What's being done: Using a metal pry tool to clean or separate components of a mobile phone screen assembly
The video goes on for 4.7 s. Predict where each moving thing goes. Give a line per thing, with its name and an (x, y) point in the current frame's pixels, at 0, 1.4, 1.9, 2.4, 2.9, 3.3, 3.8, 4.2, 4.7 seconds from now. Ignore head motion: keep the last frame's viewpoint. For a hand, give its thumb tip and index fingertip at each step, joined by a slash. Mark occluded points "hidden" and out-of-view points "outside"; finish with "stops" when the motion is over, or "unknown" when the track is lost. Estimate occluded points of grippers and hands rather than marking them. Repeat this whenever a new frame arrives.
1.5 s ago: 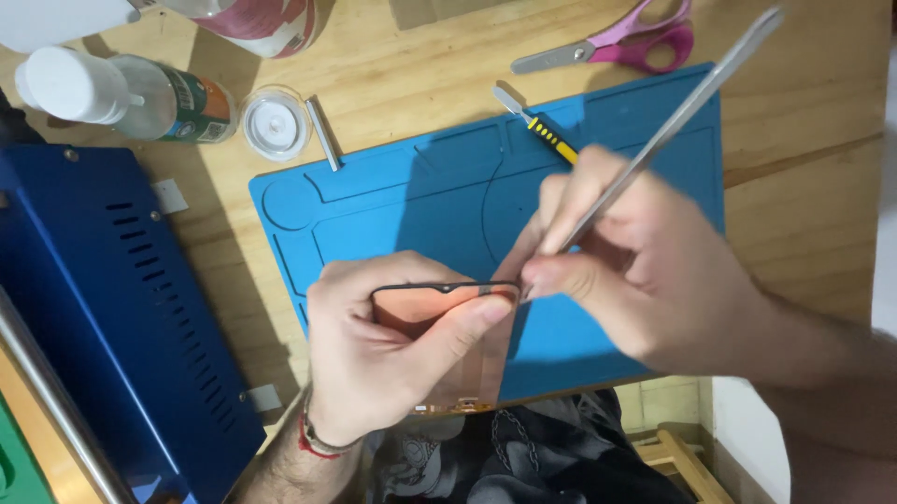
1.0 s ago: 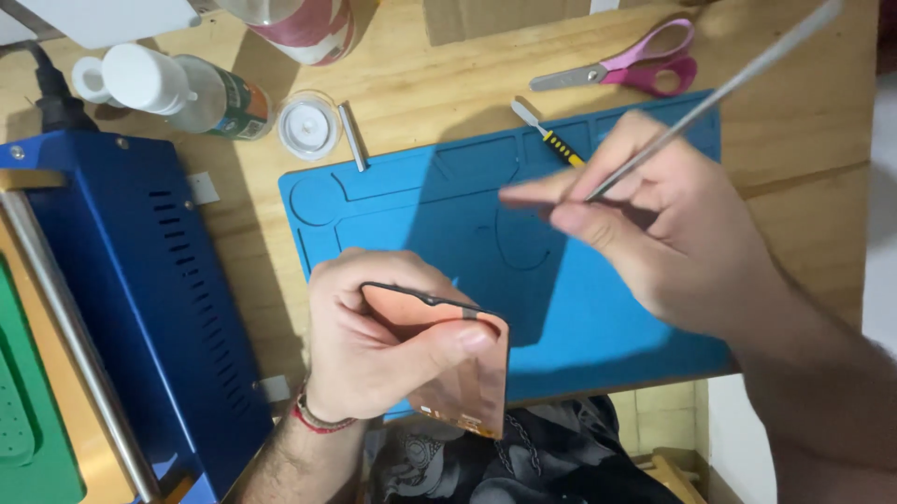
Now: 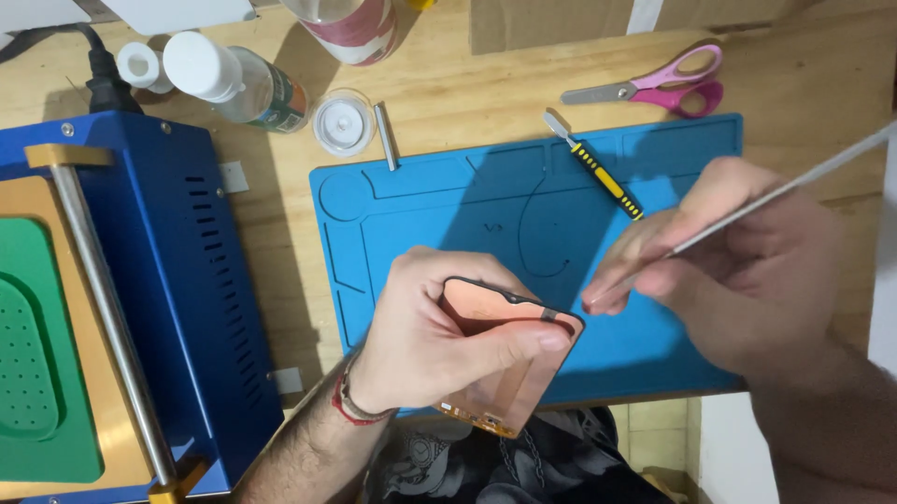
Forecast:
copper-backed phone screen assembly: (507, 361) (539, 335) (534, 284) (566, 361) (567, 356) (561, 358) (560, 353) stops
long thin metal pry tool: (743, 211) (727, 169) (721, 201) (744, 211) (764, 212) (748, 212) (734, 211) (743, 210) (769, 222)
left hand: (562, 339)/(533, 328) (536, 310)/(518, 195) (540, 267)/(569, 234) (572, 326)/(536, 356) (581, 328)/(527, 355) (576, 322)/(527, 354) (573, 315)/(536, 347) (571, 317)/(546, 344) (565, 314)/(548, 337)
right hand: (637, 276)/(664, 251) (647, 245)/(626, 258) (593, 259)/(600, 251) (612, 282)/(600, 291) (577, 305)/(612, 283) (567, 292)/(594, 278) (565, 284)/(591, 271) (570, 288)/(598, 275) (582, 294)/(604, 292)

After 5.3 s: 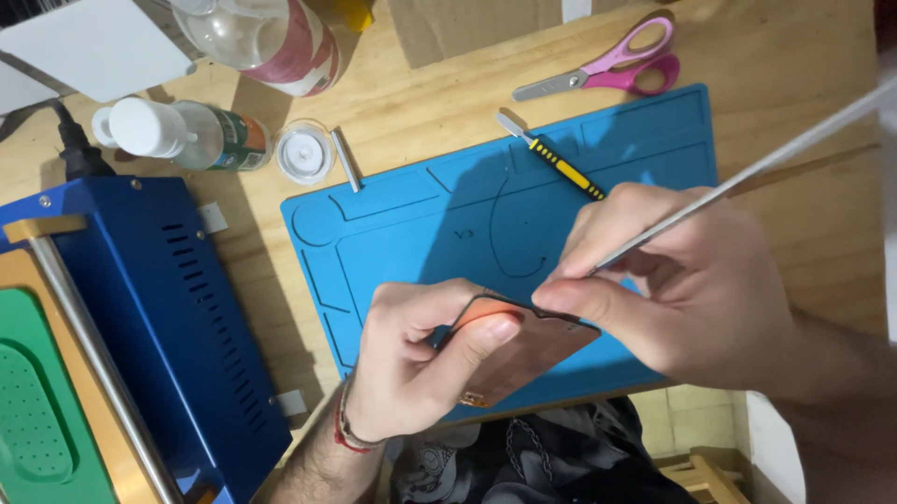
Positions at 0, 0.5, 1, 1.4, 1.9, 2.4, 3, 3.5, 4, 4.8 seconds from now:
copper-backed phone screen assembly: (516, 353) (521, 361) (500, 347) (494, 355) (528, 355) (539, 350) (544, 327) (500, 174) (467, 328) (488, 352)
long thin metal pry tool: (718, 193) (654, 164) (627, 180) (614, 218) (628, 211) (617, 220) (630, 198) (692, 121) (624, 234) (720, 201)
left hand: (506, 321)/(514, 326) (539, 331)/(557, 307) (496, 291)/(496, 249) (495, 297)/(507, 252) (429, 286)/(489, 255) (454, 246)/(472, 215) (516, 323)/(510, 334) (481, 286)/(444, 281) (477, 273)/(480, 267) (521, 313)/(526, 304)
right hand: (540, 296)/(566, 284) (544, 239)/(525, 263) (566, 286)/(572, 303) (525, 321)/(532, 327) (536, 312)/(543, 319) (535, 317)/(549, 329) (541, 307)/(549, 306) (581, 211)/(574, 213) (518, 331)/(525, 323) (565, 265)/(595, 249)

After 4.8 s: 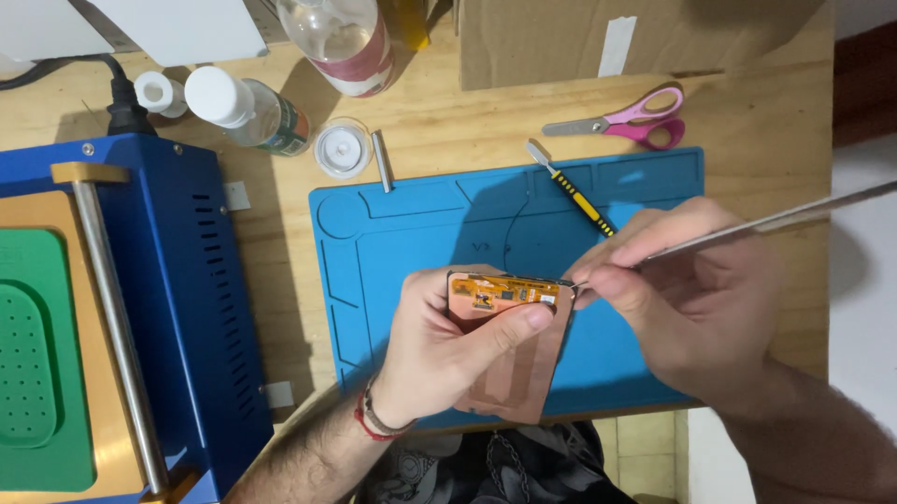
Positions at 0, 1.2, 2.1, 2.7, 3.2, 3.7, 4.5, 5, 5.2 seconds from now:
copper-backed phone screen assembly: (512, 347) (497, 350) (496, 350) (493, 350) (481, 345) (495, 353) (493, 356) (491, 355) (477, 353)
long thin metal pry tool: (732, 232) (709, 227) (715, 229) (714, 234) (726, 221) (733, 218) (704, 225) (696, 223) (672, 228)
left hand: (547, 314)/(549, 307) (538, 336)/(495, 352) (537, 336)/(502, 349) (537, 332)/(491, 346) (523, 315)/(512, 327) (538, 318)/(548, 299) (540, 329)/(547, 320) (538, 324)/(546, 314) (525, 318)/(533, 303)
right hand: (593, 274)/(621, 263) (569, 294)/(579, 292) (571, 292)/(584, 290) (571, 289)/(579, 289) (580, 281)/(592, 278) (584, 270)/(605, 256) (567, 290)/(587, 286) (564, 287)/(589, 281) (553, 295)/(565, 296)

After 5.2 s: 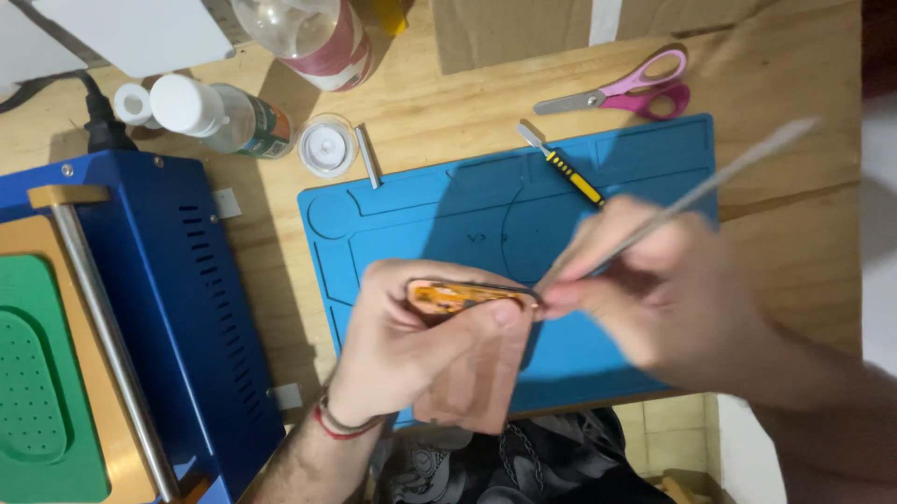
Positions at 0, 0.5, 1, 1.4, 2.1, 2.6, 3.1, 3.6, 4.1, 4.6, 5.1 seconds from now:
copper-backed phone screen assembly: (469, 354) (483, 357) (480, 356) (479, 354) (489, 360) (487, 351) (487, 345) (488, 352) (490, 353) (487, 354) (496, 346)
long thin metal pry tool: (673, 210) (714, 200) (709, 208) (708, 212) (720, 205) (738, 210) (729, 225) (733, 211) (734, 208) (744, 211) (749, 234)
right hand: (548, 289)/(561, 289) (565, 272)/(585, 259) (556, 276)/(580, 268) (550, 278)/(577, 269) (558, 273)/(583, 273) (579, 261)/(595, 257) (565, 273)/(593, 270) (569, 265)/(585, 270) (566, 269)/(588, 283) (579, 272)/(603, 278) (572, 274)/(593, 272)

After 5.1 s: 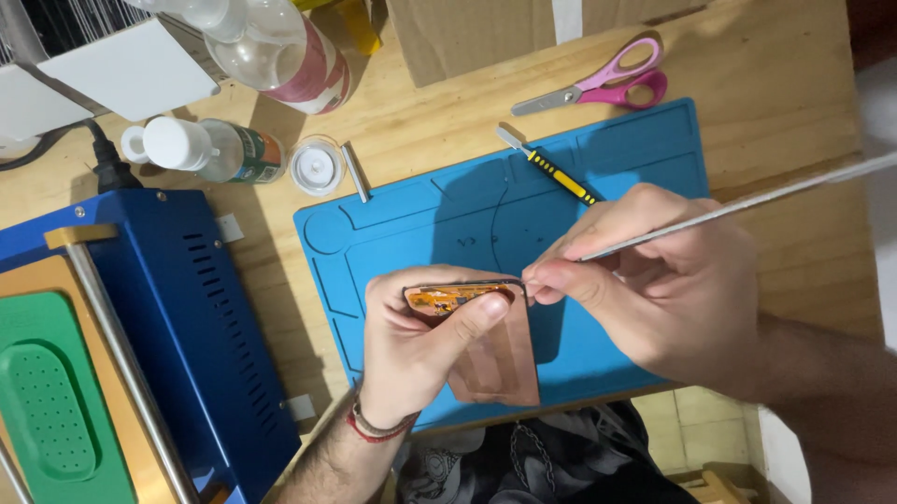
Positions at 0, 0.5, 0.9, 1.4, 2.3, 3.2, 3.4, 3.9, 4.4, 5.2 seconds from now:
copper-backed phone screen assembly: (481, 344) (481, 352) (468, 357) (472, 342) (466, 340) (459, 338) (464, 342) (456, 340) (460, 340) (467, 357)
long thin metal pry tool: (712, 216) (707, 209) (699, 204) (687, 216) (665, 233) (662, 216) (664, 215) (661, 227) (652, 223) (664, 216)
left hand: (506, 301)/(510, 286) (504, 299)/(511, 285) (477, 300)/(492, 291) (493, 300)/(497, 284) (468, 272)/(469, 268) (478, 274)/(487, 266) (485, 280)/(493, 271) (472, 268)/(481, 261) (467, 268)/(473, 262) (485, 277)/(487, 274)
right hand: (544, 269)/(563, 265) (543, 263)/(561, 271) (566, 258)/(593, 238) (539, 277)/(566, 261) (514, 291)/(534, 283) (516, 280)/(539, 273) (524, 265)/(548, 253) (515, 277)/(535, 270) (515, 278)/(525, 276) (517, 257)/(524, 268)

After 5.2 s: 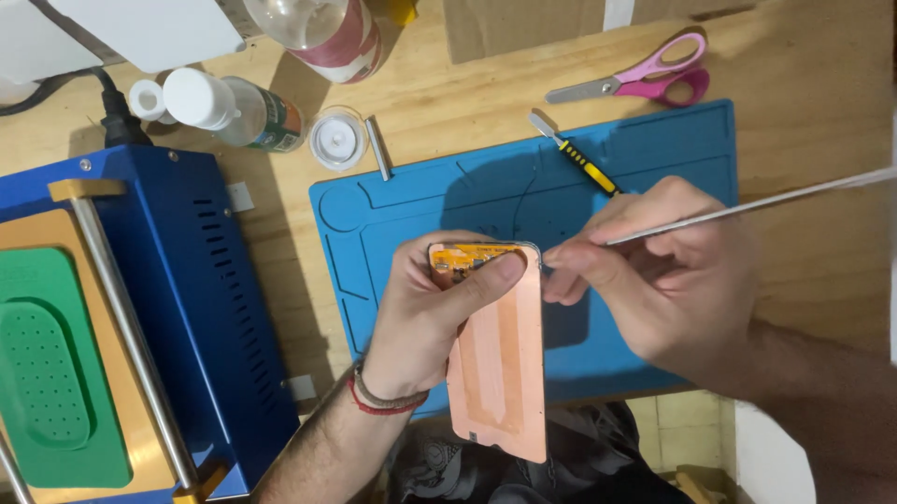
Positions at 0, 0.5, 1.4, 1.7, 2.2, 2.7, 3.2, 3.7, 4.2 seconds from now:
copper-backed phone screen assembly: (492, 347) (487, 341) (483, 326) (481, 326) (481, 325) (471, 317) (481, 273) (494, 291) (469, 277)
long thin metal pry tool: (720, 214) (714, 221) (717, 205) (709, 204) (700, 202) (664, 227) (691, 184) (752, 165) (668, 213)
left hand: (516, 266)/(518, 263) (513, 268)/(509, 269) (517, 276)/(518, 265) (519, 275)/(516, 266) (509, 268)/(507, 258) (475, 245)/(472, 240) (473, 229)/(457, 188) (527, 275)/(526, 231) (485, 251)/(474, 224)
right hand: (557, 247)/(562, 259) (564, 260)/(595, 246) (552, 255)/(569, 268) (558, 249)/(571, 259) (544, 262)/(565, 259) (533, 288)/(545, 285) (549, 243)/(566, 243) (581, 214)/(606, 210) (541, 275)/(550, 284)

